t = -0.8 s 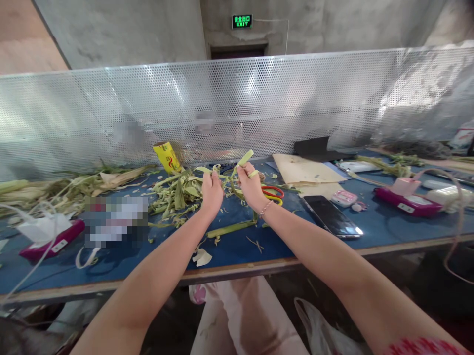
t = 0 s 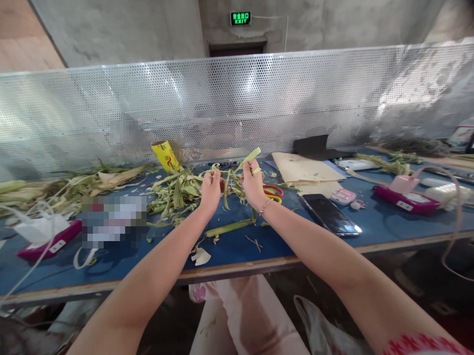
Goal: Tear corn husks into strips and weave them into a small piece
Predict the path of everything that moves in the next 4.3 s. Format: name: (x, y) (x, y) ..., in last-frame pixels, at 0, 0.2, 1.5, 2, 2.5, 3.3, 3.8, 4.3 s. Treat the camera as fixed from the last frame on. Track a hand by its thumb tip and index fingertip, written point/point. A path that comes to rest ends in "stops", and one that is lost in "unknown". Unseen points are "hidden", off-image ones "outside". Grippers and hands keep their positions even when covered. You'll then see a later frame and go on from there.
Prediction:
pale green corn husk strips: (229, 172) (233, 173) (235, 177) (234, 178) (230, 180) (219, 183) (220, 183) (224, 178)
left hand: (220, 168)/(219, 177) (234, 173)/(230, 179) (235, 181)/(232, 181) (234, 185)/(233, 181) (227, 169)/(228, 181) (216, 169)/(217, 179) (220, 169)/(220, 180) (222, 172)/(225, 179)

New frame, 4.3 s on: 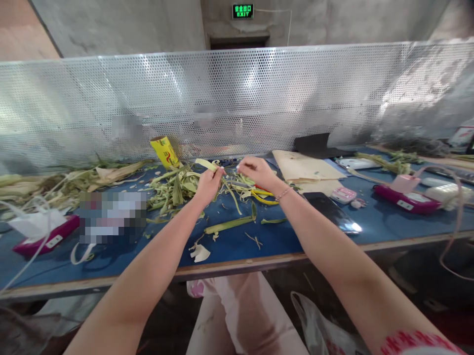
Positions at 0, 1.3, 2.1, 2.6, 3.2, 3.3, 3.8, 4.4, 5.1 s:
left hand: (222, 168)/(224, 176) (228, 172)/(225, 175) (226, 174)/(222, 175) (227, 174)/(222, 175) (224, 176)/(226, 177) (223, 175)/(225, 173) (229, 177)/(227, 175) (226, 176)/(230, 182) (226, 173)/(228, 178)
right hand: (236, 167)/(239, 173) (231, 172)/(231, 177) (231, 173)/(231, 180) (229, 173)/(230, 180) (232, 178)/(230, 180) (233, 176)/(230, 180) (233, 173)/(232, 176) (231, 173)/(231, 176) (236, 166)/(232, 170)

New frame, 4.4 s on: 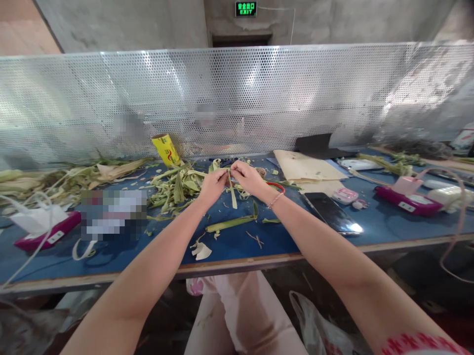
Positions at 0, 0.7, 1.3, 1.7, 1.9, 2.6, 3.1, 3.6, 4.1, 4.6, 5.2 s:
left hand: (228, 174)/(231, 181) (228, 172)/(230, 177) (229, 175)/(226, 171) (230, 174)/(228, 176) (228, 176)/(228, 176) (229, 175)/(228, 175) (229, 176)/(227, 176) (226, 169)/(226, 174) (228, 169)/(225, 172) (223, 167)/(219, 172) (223, 166)/(220, 172)

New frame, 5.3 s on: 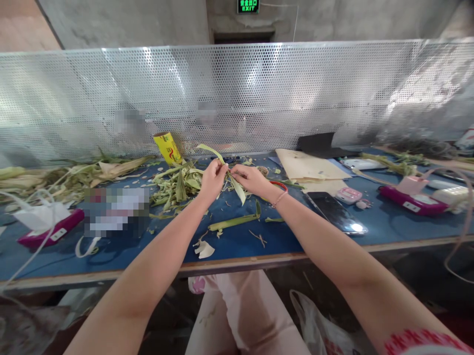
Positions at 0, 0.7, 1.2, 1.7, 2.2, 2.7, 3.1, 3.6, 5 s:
left hand: (226, 165)/(224, 171) (231, 167)/(229, 170) (231, 164)/(230, 169) (226, 162)/(226, 166) (229, 165)/(229, 169) (227, 174)/(229, 173) (229, 172)/(231, 170) (221, 169)/(218, 161) (221, 163)/(222, 160)
right hand: (232, 175)/(231, 178) (234, 174)/(233, 171) (236, 172)/(235, 171) (236, 171)/(233, 169) (235, 175)/(233, 178) (236, 173)/(232, 177) (236, 172)/(233, 175) (237, 169)/(237, 171) (242, 160)/(234, 163)

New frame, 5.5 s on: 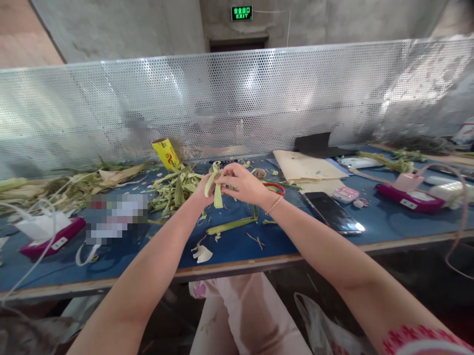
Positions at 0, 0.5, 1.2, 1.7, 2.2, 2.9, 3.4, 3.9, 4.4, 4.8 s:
pale green corn husk strips: (217, 180) (229, 176) (236, 176) (237, 175) (232, 174) (223, 176) (228, 171) stops
left hand: (224, 172)/(222, 176) (232, 173)/(229, 178) (239, 188)/(239, 177) (235, 191)/(237, 174) (232, 182)/(228, 182) (220, 168)/(214, 177) (226, 172)/(226, 181) (233, 178)/(224, 187) (230, 173)/(227, 184) (227, 172)/(225, 182)
right hand: (222, 188)/(216, 184) (233, 170)/(236, 172) (239, 170)/(233, 167) (235, 171)/(235, 170) (235, 167)/(241, 166) (233, 179)/(219, 177) (230, 170)/(231, 175) (224, 172)/(230, 177) (229, 170)/(227, 164) (229, 171)/(217, 165)

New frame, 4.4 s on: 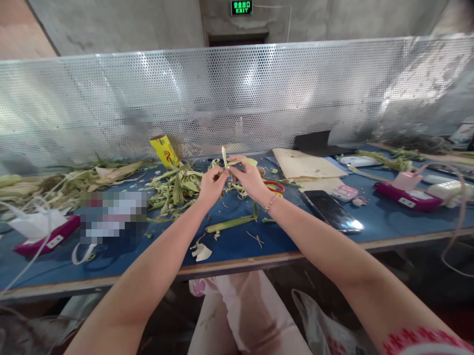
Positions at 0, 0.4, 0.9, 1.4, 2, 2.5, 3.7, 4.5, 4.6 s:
pale green corn husk strips: (226, 168) (226, 166) (230, 177) (230, 170) (231, 168) (234, 167) (231, 169) (227, 172) (226, 171)
left hand: (230, 171)/(226, 182) (227, 170)/(224, 179) (234, 179)/(231, 184) (233, 174)/(234, 178) (231, 174)/(226, 172) (232, 172)/(231, 174) (236, 173)/(231, 179) stops
right hand: (229, 168)/(227, 162) (228, 169)/(217, 162) (227, 173)/(231, 166) (229, 173)/(227, 168) (228, 167)/(232, 171) (231, 161)/(236, 165) (227, 165)/(234, 169) (229, 169)/(232, 172) (229, 169)/(229, 169)

